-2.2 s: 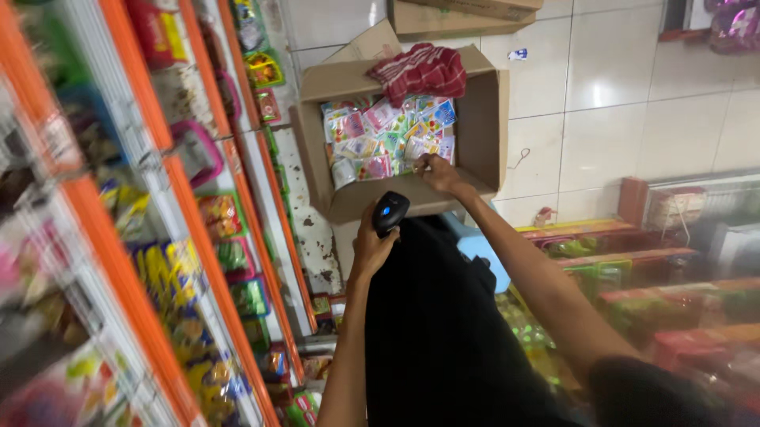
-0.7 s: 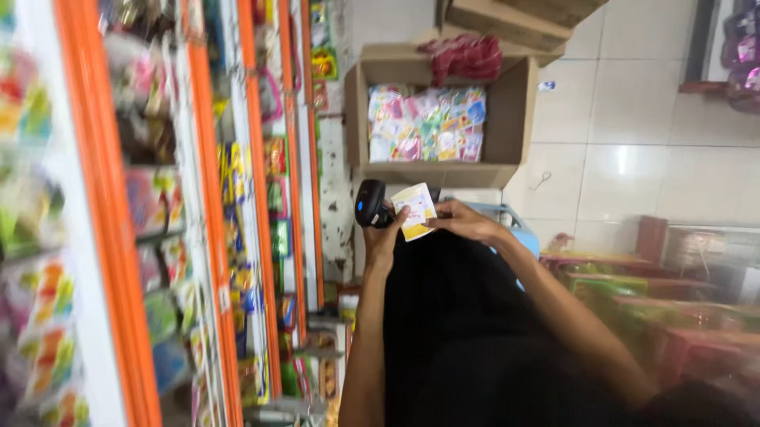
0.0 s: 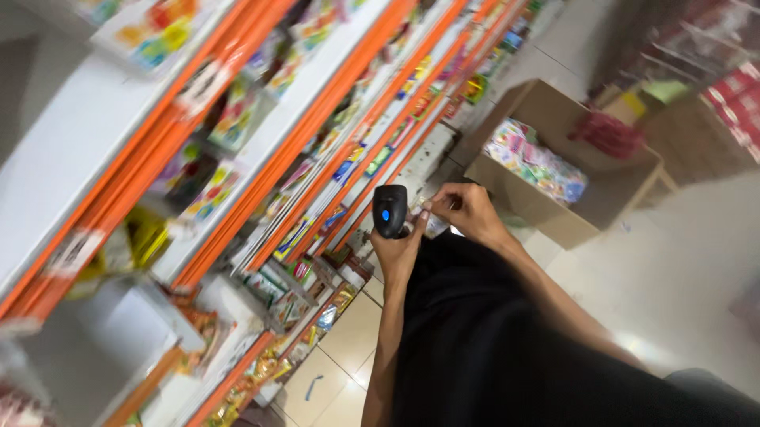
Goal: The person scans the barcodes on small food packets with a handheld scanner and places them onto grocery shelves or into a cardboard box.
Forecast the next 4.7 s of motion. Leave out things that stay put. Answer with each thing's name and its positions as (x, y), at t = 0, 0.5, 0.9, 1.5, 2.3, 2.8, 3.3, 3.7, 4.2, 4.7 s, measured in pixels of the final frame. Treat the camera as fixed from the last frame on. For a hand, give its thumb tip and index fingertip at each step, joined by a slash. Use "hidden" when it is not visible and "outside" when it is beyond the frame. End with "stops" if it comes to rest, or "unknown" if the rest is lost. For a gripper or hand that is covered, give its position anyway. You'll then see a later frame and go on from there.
black handheld barcode scanner: (389, 211) (364, 211) (412, 167) (461, 159) (416, 165) (373, 196) (326, 244) (305, 250) (293, 230) (300, 237)
yellow and white jelly packet: (432, 221) (430, 188) (495, 133) (481, 117) (450, 147) (414, 163) (368, 185) (279, 213) hidden hidden
left hand: (425, 210)/(412, 213) (401, 209)/(389, 210) (442, 173)/(437, 173) (483, 157)/(463, 154) (457, 156)/(440, 155) (406, 186)/(395, 189) (355, 210)/(348, 214) (311, 242)/(291, 241) (302, 245)/(275, 225) (302, 251)/(283, 227)
right hand: (429, 207)/(432, 205) (421, 177)/(422, 177) (511, 108)/(510, 123) (497, 96)/(499, 98) (453, 138)/(451, 140) (426, 156)/(414, 140) (382, 171)/(370, 171) (303, 205)/(283, 202) (283, 204)/(270, 198) (273, 202)/(258, 187)

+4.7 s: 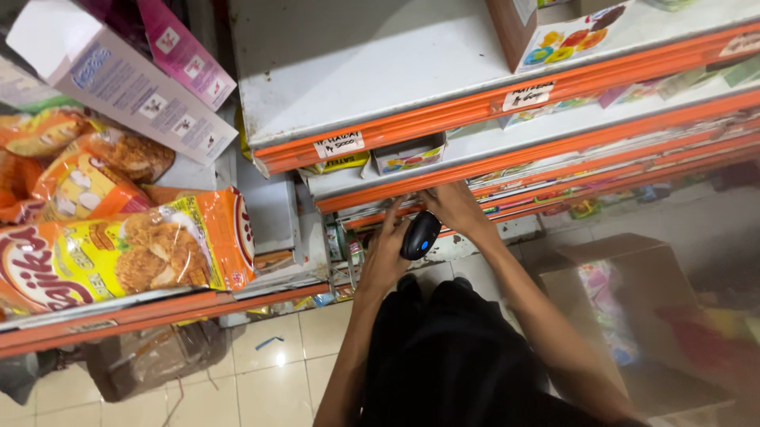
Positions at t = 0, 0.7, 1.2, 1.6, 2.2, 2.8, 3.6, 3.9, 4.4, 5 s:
black handheld barcode scanner: (419, 236) (532, 277) (615, 325) (598, 331) (609, 315) (674, 286) (677, 268) (720, 294) (745, 304) (735, 314)
yellow and white jelly packet: hidden hidden hidden (605, 341) (598, 334) (713, 323) outside outside outside outside
left hand: (412, 248)/(414, 219) (526, 282)/(545, 264) (603, 331)/(617, 325) (602, 344)/(596, 340) (617, 334)/(609, 331) (698, 314)/(675, 301) (698, 299)/(688, 288) (743, 325)/(727, 315) outside/(758, 335) (759, 362)/(745, 338)
right hand: (418, 193)/(416, 173) (571, 269)/(555, 260) (638, 346)/(628, 336) (609, 339)/(602, 334) (605, 337)/(605, 342) (730, 338)/(711, 339) outside outside outside outside

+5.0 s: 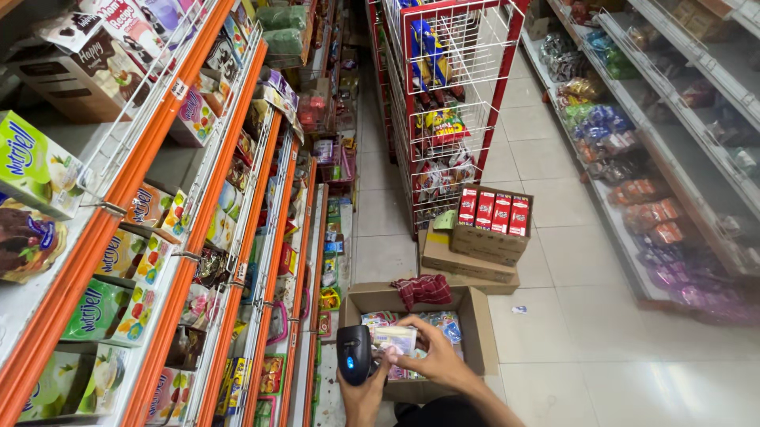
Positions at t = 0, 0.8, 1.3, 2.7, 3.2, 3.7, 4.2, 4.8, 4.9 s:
black handheld barcode scanner: (354, 353) (385, 367) (369, 387) outside outside outside outside outside outside
yellow and white jelly packet: (394, 342) (415, 331) (389, 341) outside hidden hidden hidden hidden hidden
left hand: (391, 353)/(379, 345) (414, 371)/(407, 374) (396, 391)/(392, 398) outside outside outside outside outside outside
right hand: (393, 355)/(394, 336) (412, 339)/(415, 310) (388, 351)/(391, 321) outside outside outside outside outside outside

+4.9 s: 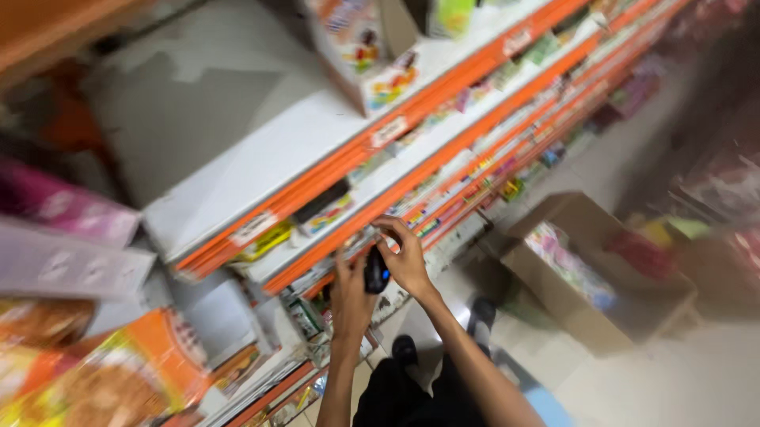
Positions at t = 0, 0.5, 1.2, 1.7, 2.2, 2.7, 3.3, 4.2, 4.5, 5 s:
black handheld barcode scanner: (376, 269) (506, 292) (559, 277) (549, 267) (617, 231) (625, 227) (664, 237) (682, 315) (630, 309) (438, 316)
yellow and white jelly packet: hidden hidden hidden (592, 301) (621, 277) (674, 232) (740, 253) (715, 311) (642, 297) (467, 312)
left hand: (376, 286)/(362, 253) (497, 294)/(510, 280) (564, 287)/(560, 283) (560, 280)/(554, 279) (618, 236)/(617, 213) (623, 232)/(630, 216) (685, 261)/(666, 247) (673, 324)/(694, 302) (627, 307)/(650, 288) (464, 326)/(444, 317)
right hand: (377, 236)/(374, 220) (520, 304)/(512, 298) (588, 280)/(589, 282) (575, 292)/(578, 289) (604, 268)/(592, 263) (683, 231)/(662, 222) (742, 264)/(745, 251) (744, 325)/(757, 313) (668, 303)/(665, 302) (530, 322)/(514, 312)

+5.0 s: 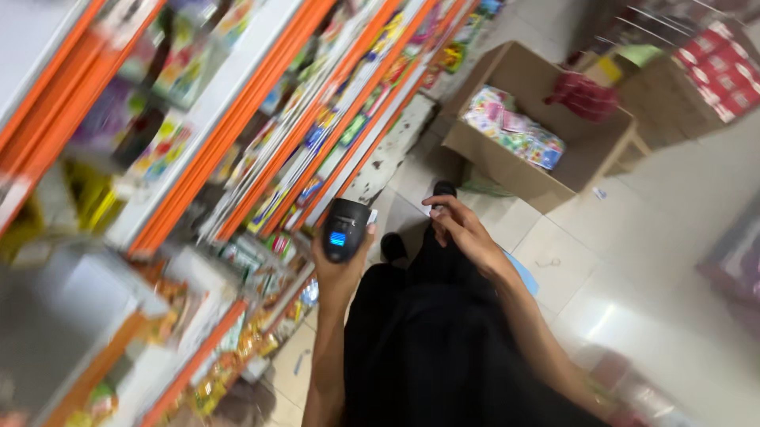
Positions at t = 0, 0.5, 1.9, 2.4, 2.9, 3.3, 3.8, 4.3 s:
black handheld barcode scanner: (344, 229) (325, 267) (239, 195) (265, 217) (369, 189) (536, 170) (574, 195) (591, 114)
yellow and white jelly packet: (373, 217) (351, 252) (247, 151) hidden hidden hidden hidden hidden
left hand: (371, 233)/(352, 228) (323, 276)/(311, 262) (256, 181)/(210, 179) (281, 207)/(251, 203) (390, 193)/(390, 191) (551, 187)/(542, 186) (581, 214)/(569, 211) (590, 132)/(588, 130)
right hand: (437, 210)/(424, 204) (373, 238)/(363, 223) (245, 155)/(235, 141) (231, 163)/(219, 152) (412, 190)/(412, 167) (539, 227)/(543, 213) (604, 297)/(604, 302) (581, 217)/(582, 219)

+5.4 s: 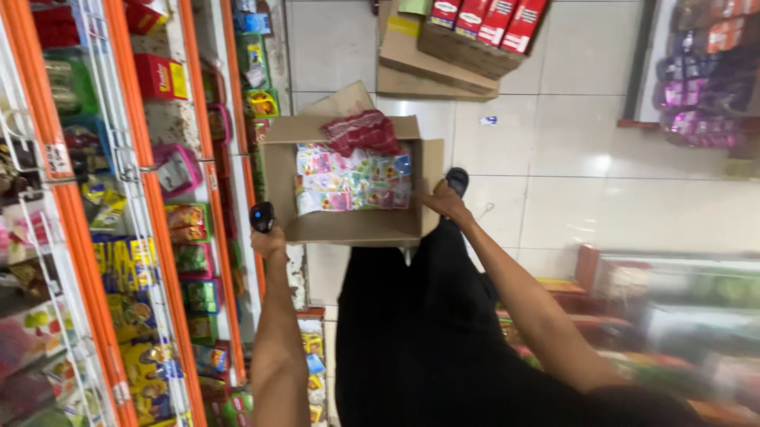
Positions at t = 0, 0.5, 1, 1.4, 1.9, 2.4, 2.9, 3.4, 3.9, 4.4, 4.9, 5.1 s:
black handheld barcode scanner: (261, 217) (258, 185) (277, 192) (370, 176) (496, 282) (464, 243) (377, 153) (422, 15) outside (426, 14) (336, 98) (314, 128)
large open cardboard box of packets: (350, 180) (347, 176) (370, 209) (433, 226) (459, 329) (481, 314) stops
cardboard box of red cartons: (481, 33) (481, 33) (481, 33) (481, 33) (481, 33) (481, 33) (481, 33) (481, 33) (480, 19) (474, 40) (396, 121) (368, 143)
left hand: (272, 213)/(262, 216) (270, 190)/(256, 179) (291, 204)/(279, 199) (370, 193)/(362, 176) (481, 283)/(491, 279) (452, 262)/(454, 252) (389, 171)/(388, 172) (429, 33)/(423, 25) (437, 0)/outside (424, 28)/(423, 19) (331, 113)/(331, 104) (308, 145)/(310, 136)
right hand: (416, 194)/(442, 185) (412, 188)/(413, 179) (432, 259)/(438, 261) (474, 316)/(472, 322) (439, 410)/(434, 408) (479, 367)/(498, 390) (431, 199)/(436, 186) (530, 60)/(530, 60) (527, 45)/(530, 55) (519, 79)/(524, 77) (449, 154)/(446, 166) (412, 169)/(408, 183)

